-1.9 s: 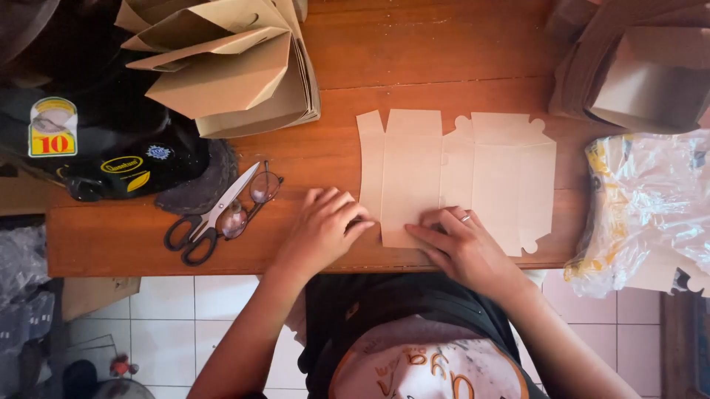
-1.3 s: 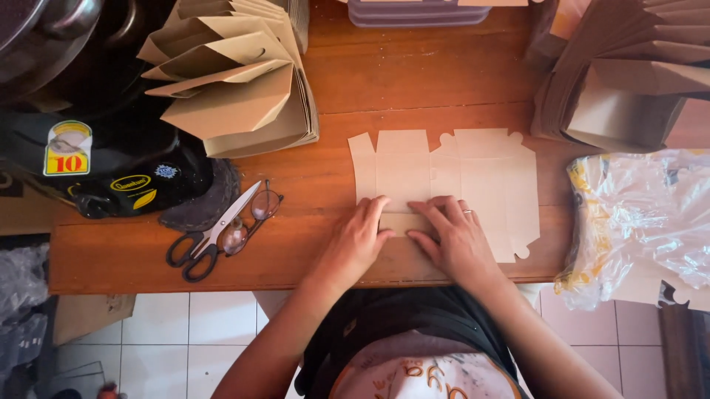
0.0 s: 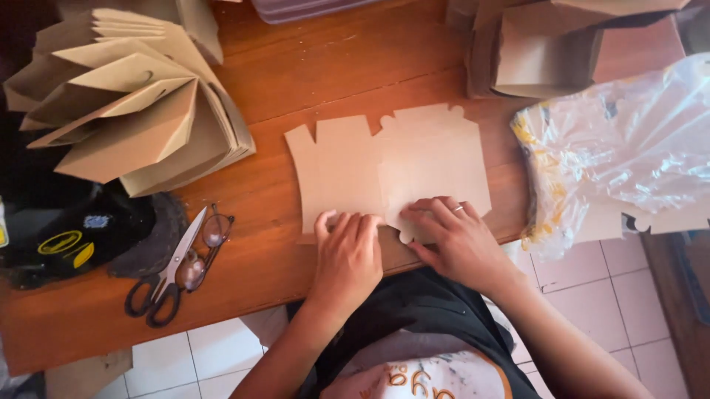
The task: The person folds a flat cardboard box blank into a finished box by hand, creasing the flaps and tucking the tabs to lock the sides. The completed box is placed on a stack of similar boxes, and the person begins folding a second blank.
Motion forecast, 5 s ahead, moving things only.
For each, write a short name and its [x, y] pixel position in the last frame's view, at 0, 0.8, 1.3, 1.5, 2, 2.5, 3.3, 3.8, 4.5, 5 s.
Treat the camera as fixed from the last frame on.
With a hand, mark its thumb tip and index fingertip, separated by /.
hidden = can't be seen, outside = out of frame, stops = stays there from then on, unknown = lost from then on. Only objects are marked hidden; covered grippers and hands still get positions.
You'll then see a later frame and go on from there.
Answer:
brown cardboard box blank: [393, 177] [387, 183] [410, 188] [409, 193] [392, 209] [384, 205] [390, 208] [388, 209] [390, 208] [384, 206]
left hand: [373, 233]/[380, 227] [393, 229]/[386, 220] [446, 269]/[437, 223] [451, 268]/[439, 224] [430, 269]/[431, 247] [427, 235]/[427, 211] [452, 241]/[459, 200] [439, 264]/[447, 244] [462, 278]/[464, 236] [423, 238]/[428, 211]
right hand: [404, 247]/[403, 216] [400, 218]/[407, 190] [447, 266]/[457, 213] [466, 260]/[464, 222] [465, 264]/[461, 244] [444, 230]/[454, 221] [467, 259]/[474, 233] [472, 245]/[470, 242] [481, 231]/[506, 215] [483, 234]/[491, 197]

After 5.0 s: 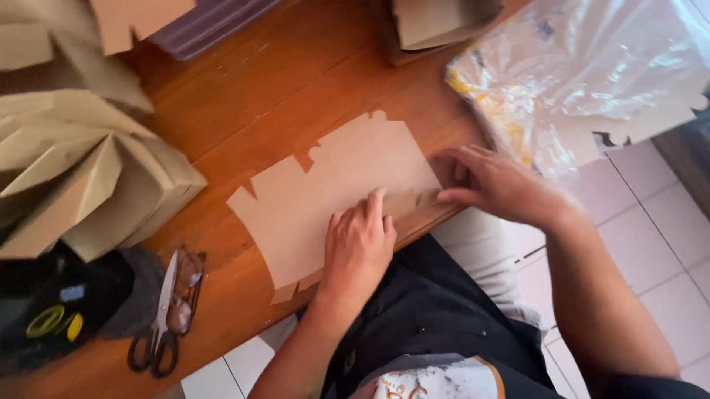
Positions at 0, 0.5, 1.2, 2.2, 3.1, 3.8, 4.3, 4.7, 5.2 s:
left hand: [386, 222]/[381, 194] [384, 221]/[375, 201] [382, 220]/[374, 196] [384, 220]/[373, 197] [384, 223]/[375, 197] [386, 222]/[377, 196] [388, 220]/[380, 196] [388, 223]/[374, 190] [345, 182]/[325, 140]
right hand: [440, 200]/[440, 160] [381, 141]/[382, 117] [376, 146]/[385, 122] [385, 140]/[381, 113] [383, 145]/[387, 111] [387, 138]/[383, 124] [404, 146]/[407, 148] [398, 161]/[395, 144] [386, 166]/[381, 154]

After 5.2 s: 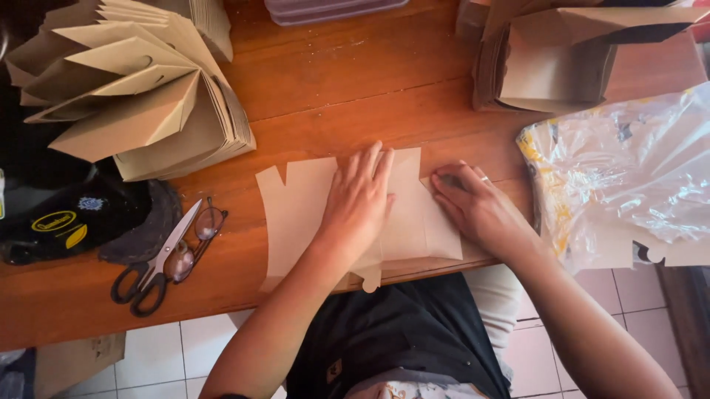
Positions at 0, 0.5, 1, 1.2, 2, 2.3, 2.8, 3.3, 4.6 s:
brown cardboard box blank: [362, 216] [360, 217] [359, 217] [359, 219] [355, 225] [354, 226] [357, 226] [373, 233] [379, 239]
left hand: [391, 198]/[390, 153] [388, 196]/[387, 148] [381, 189]/[389, 157] [387, 190]/[390, 157] [392, 198]/[392, 196] [393, 206]/[394, 206] [386, 222]/[394, 195] [366, 207]/[364, 164] [319, 214]/[309, 164]
right hand: [435, 199]/[433, 186] [408, 180]/[406, 148] [407, 177]/[410, 157] [409, 178]/[411, 152] [409, 191]/[411, 187] [414, 209]/[415, 204] [398, 232]/[403, 195] [384, 228]/[379, 193] [374, 233]/[377, 188]

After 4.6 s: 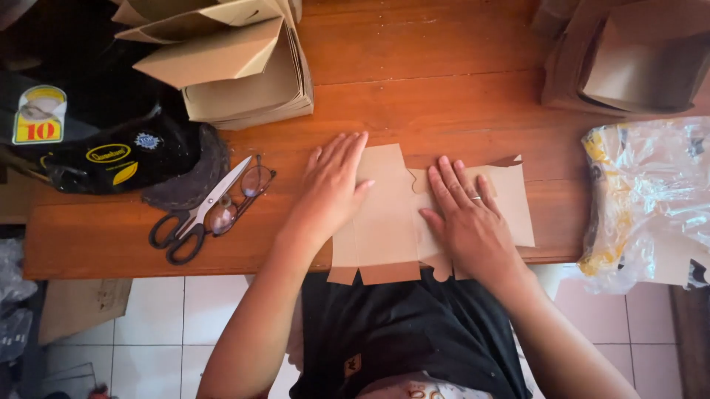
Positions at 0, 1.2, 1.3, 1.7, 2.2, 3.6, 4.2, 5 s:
brown cardboard box blank: [427, 219] [424, 220] [422, 217] [420, 219] [426, 219] [441, 159] [431, 157] [426, 171]
left hand: [368, 187]/[366, 134] [377, 199]/[383, 179] [373, 200]/[380, 175] [359, 192]/[361, 165] [345, 190]/[342, 175] [387, 229]/[356, 198] [382, 249]/[362, 208] [411, 277]/[424, 249]
right hand: [422, 213]/[431, 168] [382, 214]/[386, 168] [380, 216]/[392, 167] [383, 217]/[382, 177] [370, 221]/[381, 174] [459, 217]/[448, 198] [466, 224]/[455, 203] [461, 269]/[460, 233]

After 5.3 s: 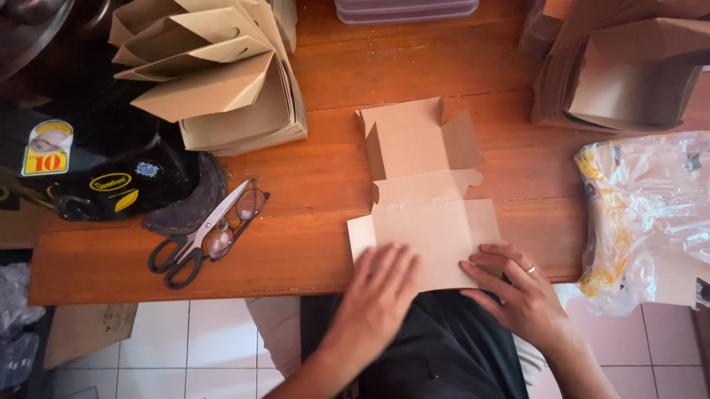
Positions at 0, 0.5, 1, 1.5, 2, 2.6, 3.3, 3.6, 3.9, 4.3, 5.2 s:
brown cardboard box blank: [422, 196] [425, 194] [425, 191] [422, 188] [433, 186] [412, 219] [418, 194] [421, 169] [421, 167] [419, 164] [422, 198]
left hand: [403, 291]/[419, 260] [395, 278]/[394, 270] [412, 264]/[399, 263] [407, 253]/[399, 213] [388, 259]/[372, 216] [350, 249]/[364, 242] [369, 244]/[379, 209] [383, 215]/[366, 201] [383, 197]/[347, 208] [417, 204]/[363, 158] [367, 214]/[377, 186]
right hand: [463, 291]/[463, 264] [473, 277]/[466, 263] [453, 258]/[461, 247] [432, 257]/[462, 203] [483, 271]/[490, 258] [488, 326]/[480, 276] [469, 259]/[460, 222] [464, 210]/[489, 211] [454, 198]/[491, 218] [425, 210]/[497, 158] [472, 250]/[495, 236]

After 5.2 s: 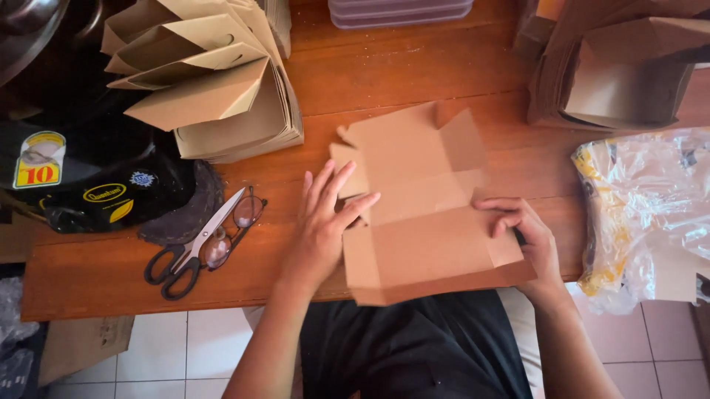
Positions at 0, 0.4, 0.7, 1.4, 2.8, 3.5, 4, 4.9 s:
brown cardboard box blank: [422, 204] [416, 213] [415, 213] [418, 207] [416, 162] [421, 233] stops
left hand: [367, 221]/[377, 194] [365, 224]/[374, 206] [363, 226]/[373, 198] [368, 227]/[379, 209] [379, 204]/[337, 172] [351, 202]/[349, 191] [385, 179]/[362, 131] [375, 170]/[386, 147]
right hand: [473, 255]/[496, 241] [459, 228]/[465, 189] [499, 226]/[467, 215] [476, 222]/[453, 209] [458, 205]/[490, 168] [507, 189]/[498, 196] [443, 164]/[461, 119] [451, 172]/[454, 137]

